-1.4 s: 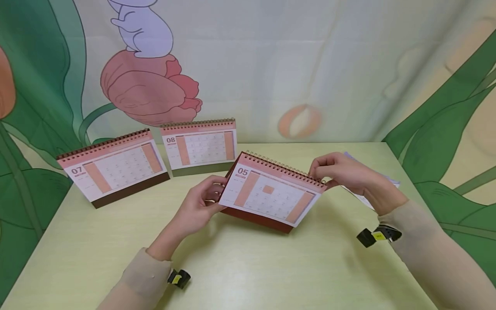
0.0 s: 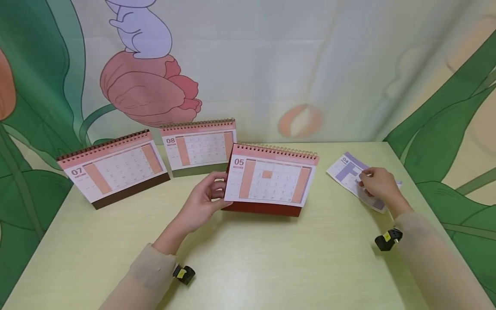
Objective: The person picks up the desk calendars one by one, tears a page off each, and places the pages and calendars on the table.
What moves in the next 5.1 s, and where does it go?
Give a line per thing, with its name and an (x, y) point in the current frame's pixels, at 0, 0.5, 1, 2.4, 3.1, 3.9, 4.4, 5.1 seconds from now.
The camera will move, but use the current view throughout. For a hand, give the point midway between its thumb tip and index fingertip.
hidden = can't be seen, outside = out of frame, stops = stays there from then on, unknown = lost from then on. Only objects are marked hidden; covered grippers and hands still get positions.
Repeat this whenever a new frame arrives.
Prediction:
desk calendar with red base: (270, 180) (273, 171) (279, 159) (283, 156) (282, 151) stops
left hand: (228, 187) (233, 181) (241, 171) (241, 162) (239, 162) (215, 170) (188, 163) (178, 155)
right hand: (342, 173) (332, 171) (319, 179) (290, 218) (289, 220) unknown

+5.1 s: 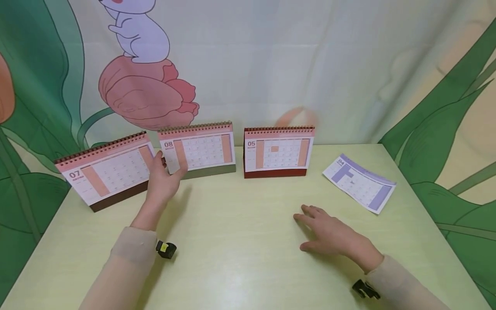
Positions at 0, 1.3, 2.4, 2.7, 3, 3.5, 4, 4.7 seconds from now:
desk calendar with green base: (198, 151) (201, 155) (199, 148) (198, 148) (194, 150) (193, 159) (204, 174) (232, 186)
pink 08 calendar page: (198, 148) (201, 152) (199, 144) (198, 144) (194, 146) (192, 154) (203, 169) (232, 181)
left hand: (176, 158) (183, 176) (184, 172) (180, 169) (176, 169) (171, 179) (177, 192) (197, 201)

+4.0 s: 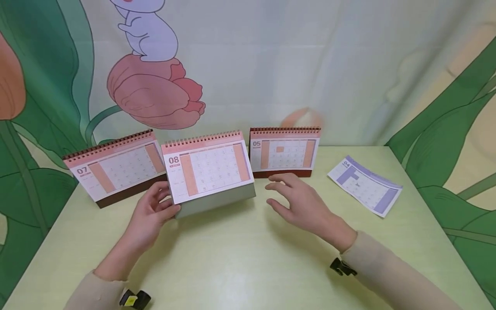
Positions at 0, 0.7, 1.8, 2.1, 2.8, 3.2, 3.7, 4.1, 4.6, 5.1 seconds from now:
desk calendar with green base: (209, 173) (237, 185) (249, 184) (252, 185) (256, 188) (253, 189) (255, 190) (256, 188) (260, 182) (257, 179)
pink 08 calendar page: (208, 168) (237, 180) (249, 177) (252, 175) (256, 177) (253, 177) (255, 175) (257, 175) (260, 175) (256, 172)
left hand: (182, 191) (202, 200) (213, 198) (216, 199) (218, 201) (216, 203) (217, 203) (220, 202) (220, 199) (219, 196)

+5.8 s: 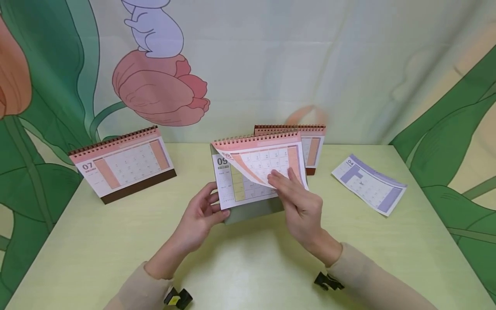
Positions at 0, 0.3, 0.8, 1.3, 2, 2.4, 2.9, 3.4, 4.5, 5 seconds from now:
desk calendar with green base: (260, 177) (259, 176) (263, 176) (265, 175) (261, 190) (264, 193) (263, 196) (227, 189) (227, 184) (227, 185)
pink 08 calendar page: (263, 162) (269, 159) (271, 154) (305, 134) (350, 131) (353, 134) (346, 138) (380, 135) (371, 144) (379, 166)
left hand: (226, 192) (226, 190) (229, 190) (230, 188) (221, 197) (220, 199) (219, 202) (192, 203) (195, 198) (195, 198)
right hand: (265, 180) (268, 177) (283, 169) (309, 148) (354, 133) (355, 135) (351, 134) (379, 136) (362, 145) (355, 161)

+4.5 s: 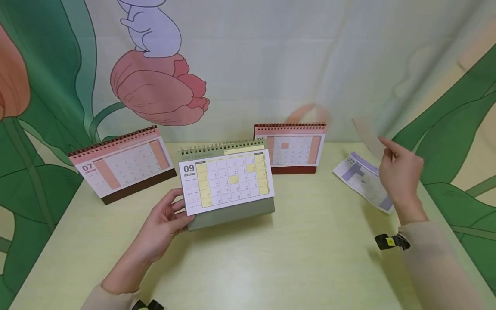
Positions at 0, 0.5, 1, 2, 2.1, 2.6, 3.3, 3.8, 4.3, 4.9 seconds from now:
desk calendar with green base: (227, 183) (227, 184) (227, 184) (220, 183) (216, 181) (206, 172) (208, 159) (210, 156) stops
pink 08 calendar page: (372, 142) (380, 165) (378, 174) (373, 178) (373, 178) (374, 183) stops
left hand: (195, 198) (195, 198) (196, 197) (190, 198) (188, 197) (182, 191) (185, 177) (185, 172) stops
right hand: (363, 143) (356, 160) (348, 173) (336, 185) (335, 185) (329, 180) (319, 185) (318, 188) (318, 190) (313, 192)

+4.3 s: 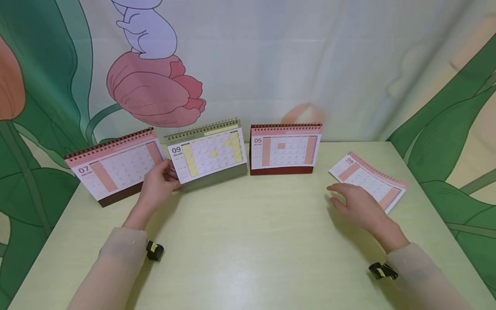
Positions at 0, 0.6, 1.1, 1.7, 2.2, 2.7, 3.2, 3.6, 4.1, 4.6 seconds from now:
left hand: (183, 174) (182, 172) (182, 174) (170, 182) (133, 198) (100, 202) (109, 194) (111, 191) (114, 190) (117, 186)
right hand: (315, 190) (310, 192) (306, 194) (305, 196) (307, 196) stops

